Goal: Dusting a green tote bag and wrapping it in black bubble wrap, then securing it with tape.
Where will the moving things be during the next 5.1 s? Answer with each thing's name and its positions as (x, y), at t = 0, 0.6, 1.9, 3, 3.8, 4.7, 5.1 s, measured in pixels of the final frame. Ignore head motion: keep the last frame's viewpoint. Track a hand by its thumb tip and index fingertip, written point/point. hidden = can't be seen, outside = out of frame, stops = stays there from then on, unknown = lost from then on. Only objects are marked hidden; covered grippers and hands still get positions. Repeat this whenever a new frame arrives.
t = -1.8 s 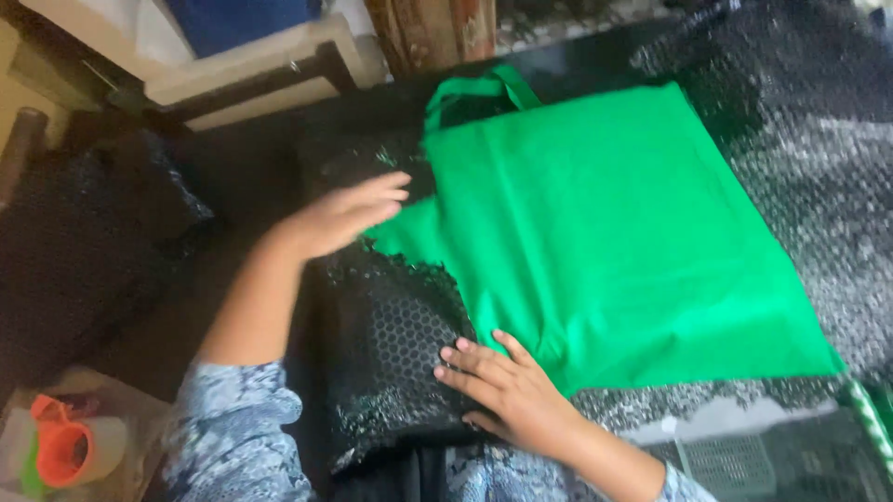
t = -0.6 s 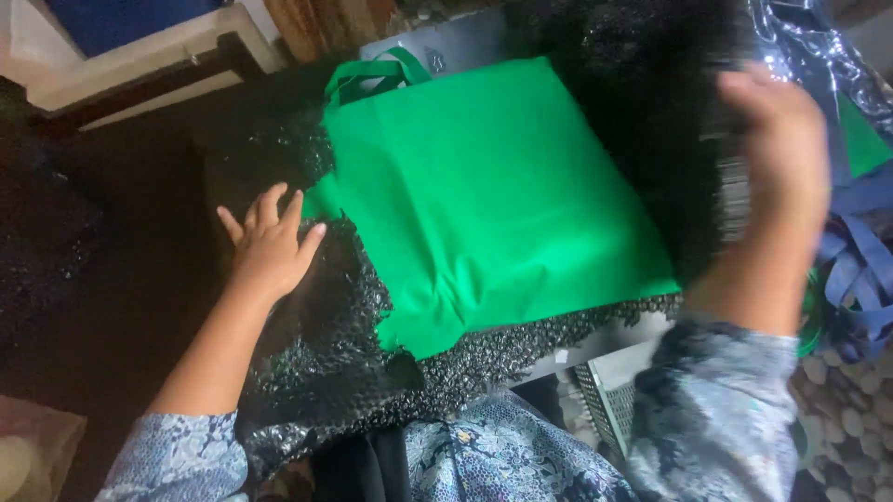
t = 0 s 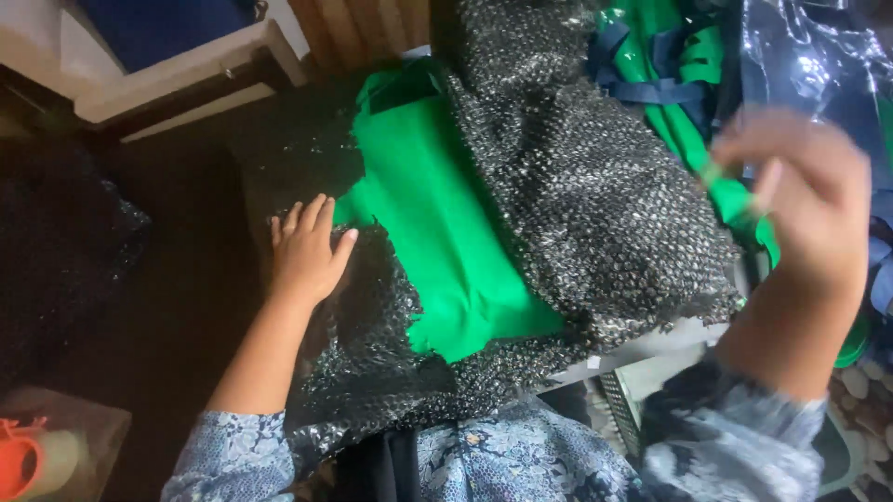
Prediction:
black bubble wrap sheet: (586, 209) (516, 245) (467, 237) (460, 311) (457, 262) (398, 230) (417, 238)
left hand: (350, 233)/(331, 203) (353, 238)/(332, 210) (247, 211)/(239, 187) (283, 312)/(282, 298) (291, 313)/(273, 284) (282, 313)/(261, 273) (281, 257)/(267, 218)
right hand: (732, 214)/(740, 206) (414, 174)/(414, 179) (307, 367)/(305, 321) (441, 445)/(424, 405) (394, 198)/(389, 176) (304, 203)/(300, 160) (303, 202)/(295, 183)

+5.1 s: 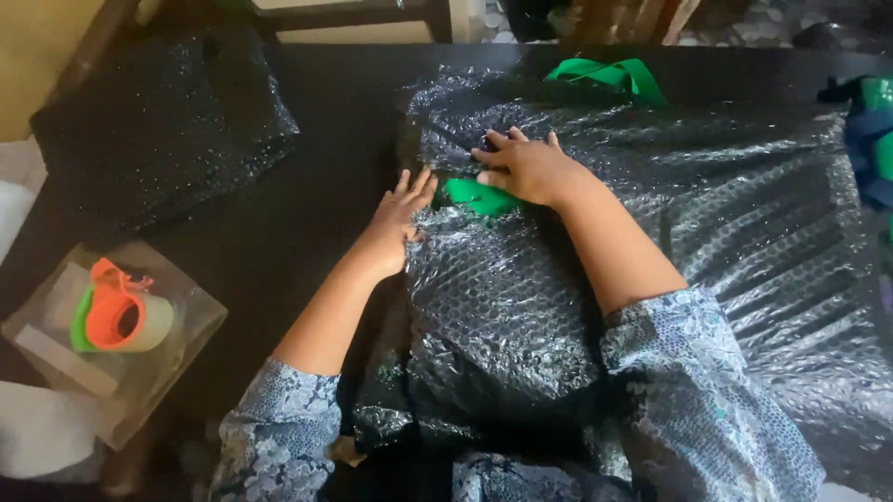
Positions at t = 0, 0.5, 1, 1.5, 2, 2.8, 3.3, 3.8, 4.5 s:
black bubble wrap sheet: (579, 265) (612, 281) (624, 236) (633, 236) (621, 241) (597, 265) (617, 294) (609, 327) (624, 312)
left hand: (429, 227)/(432, 184) (475, 239)/(460, 191) (440, 180)/(426, 147) (434, 150)/(447, 116) (330, 155)/(373, 132) (435, 239)/(423, 193) (441, 244)/(424, 193) (441, 237)/(427, 190) (429, 238)/(424, 191)
right hand: (478, 182)/(471, 157) (518, 222)/(508, 191) (438, 204)/(453, 212) (460, 177)/(475, 203) (439, 242)/(424, 186) (527, 180)/(512, 147) (492, 412)/(452, 407) outside/(457, 482) (669, 438)/(715, 422)

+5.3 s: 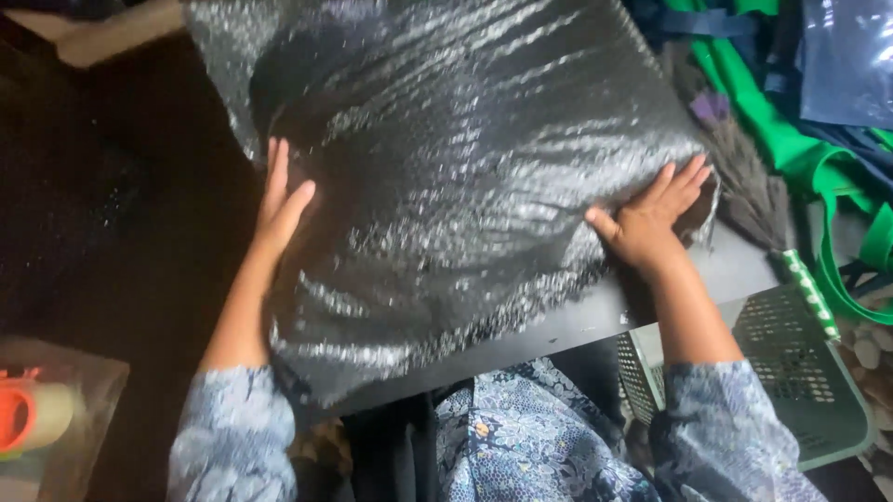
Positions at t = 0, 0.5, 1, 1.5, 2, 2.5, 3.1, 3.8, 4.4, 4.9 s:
black bubble wrap sheet: (467, 174) (481, 162) (468, 159) (445, 105) (418, 142) (494, 131) (497, 143) (462, 145) (474, 148) (500, 146)
orange and green tape dispenser: (24, 416) (24, 416) (24, 416) (24, 416) (24, 416) (24, 416) (24, 416) outside outside (265, 125)
left hand: (310, 187)/(281, 142) (308, 179)/(277, 140) (314, 186)/(280, 141) (317, 182)/(275, 133) (317, 181)/(279, 132) (320, 186)/(278, 136) (306, 180)/(276, 138) (98, 418)/outside (6, 378)/outside (267, 176)/(229, 128)
right hand: (584, 214)/(675, 164) (567, 265)/(587, 242) (374, 34)/outside (209, 84)/(262, 75) (141, 119)/(173, 119) (341, 204)/(313, 167) (319, 178)/(321, 152) (322, 175)/(326, 149) (315, 179)/(320, 151) (333, 174)/(335, 153)

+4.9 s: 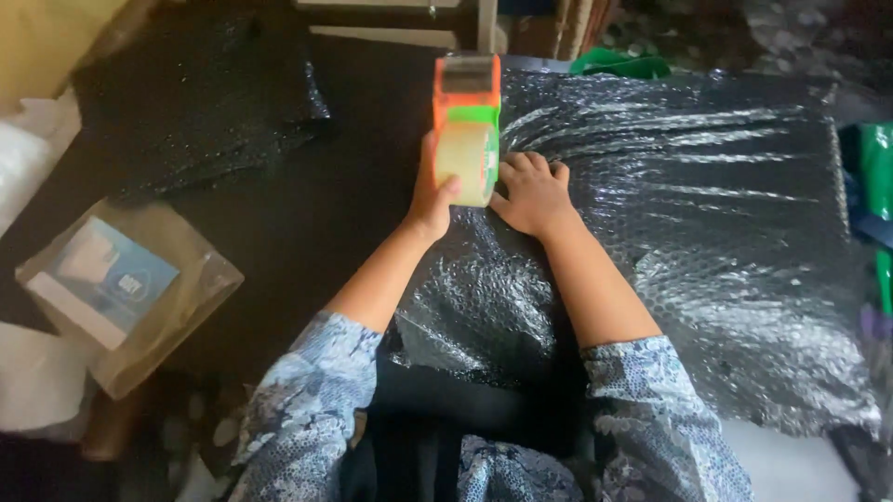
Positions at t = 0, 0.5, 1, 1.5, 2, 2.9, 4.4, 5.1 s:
black bubble wrap sheet: (635, 237) (615, 274) stops
orange and green tape dispenser: (467, 132) (489, 160) (495, 177) (506, 174) (517, 230) (623, 463) outside outside
left hand: (456, 176)/(442, 124) (490, 216)/(469, 139) (496, 238)/(482, 146) (496, 224)/(470, 161) (500, 293)/(479, 265) outside/(580, 474) outside outside
right hand: (488, 192)/(495, 174) (531, 163)/(519, 128) (522, 150)/(556, 121) (541, 154)/(545, 169) (589, 244)/(585, 255) (672, 488)/outside outside outside

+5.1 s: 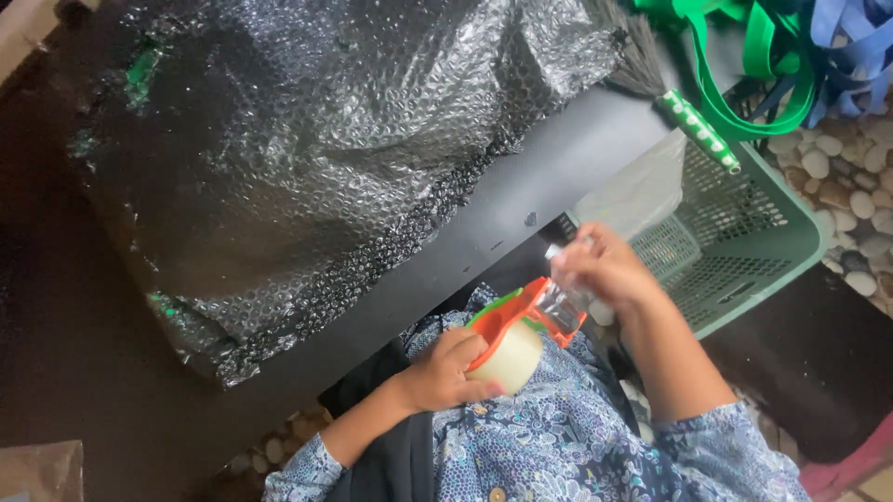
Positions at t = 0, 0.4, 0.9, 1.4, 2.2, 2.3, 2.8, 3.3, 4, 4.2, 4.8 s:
black bubble wrap sheet: (328, 146) (328, 146) (328, 146) (328, 146) (305, 63) (301, 50) (278, 55) (301, 57) (293, 63) (294, 61) (306, 105)
orange and green tape dispenser: (516, 337) (437, 340) (50, 402) stops
piece of clear tape: (561, 290) (571, 292) hidden hidden outside outside (90, 28) (94, 29) (99, 25) (107, 27) outside
left hand: (501, 390)/(470, 368) (432, 423)/(395, 395) (111, 401)/(83, 414) (63, 212)/(28, 176) (169, 156)/(155, 118) (187, 146)/(175, 122) outside/(18, 111) (100, 140)/(58, 107) (63, 138)/(20, 111) (81, 128)/(45, 96) (116, 156)/(74, 118)
right hand: (562, 262)/(581, 242) (583, 278)/(595, 259) (365, 134)/(344, 119) (177, 53)/outside (68, 49)/(58, 47) (98, 75)/(91, 76) (139, 100)/(142, 101) (148, 92)/(150, 96) (143, 95)/(137, 98) (146, 93)/(144, 97) (62, 67)/(29, 21)

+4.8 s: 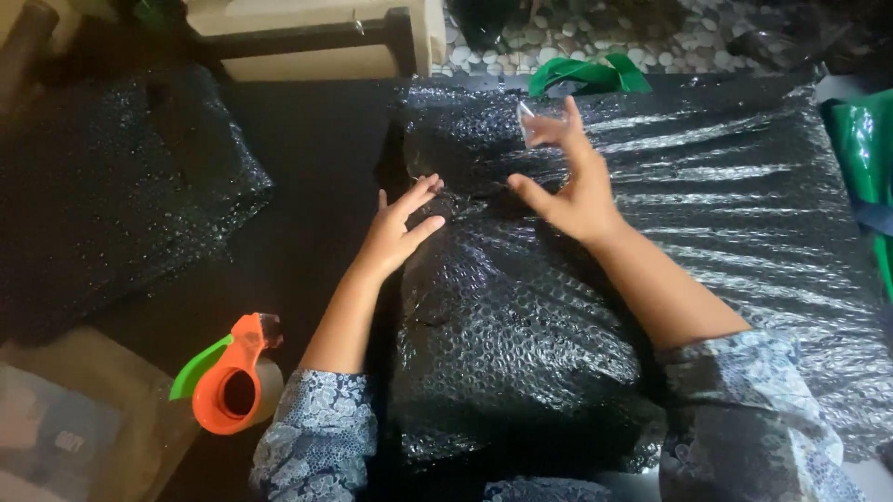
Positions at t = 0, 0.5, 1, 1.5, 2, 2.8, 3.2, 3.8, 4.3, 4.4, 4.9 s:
black bubble wrap sheet: (607, 279) (600, 276) (619, 244) (621, 247) (618, 242) (625, 242) (621, 240) (628, 254) (622, 271) (620, 274) (612, 264)
piece of clear tape: (534, 123) (442, 161) (435, 194) (445, 192) (439, 197) (439, 180) (440, 182) (448, 164) (429, 213) stops
left hand: (441, 221)/(436, 175) (442, 221)/(419, 166) (441, 225)/(430, 160) (443, 226)/(428, 177) (418, 189)/(431, 168) (415, 193)/(420, 192) (424, 204)/(413, 200) (434, 232)/(415, 199) (437, 232)/(423, 196) (436, 230)/(424, 196) (431, 228)/(415, 219)
right hand: (508, 178)/(525, 145) (437, 151)/(438, 128) (445, 165)/(427, 155) (456, 160)/(432, 149) (459, 165)/(428, 155) (459, 172)/(436, 153) (451, 165)/(455, 145) (472, 155)/(492, 139) (449, 205)/(446, 195) stops

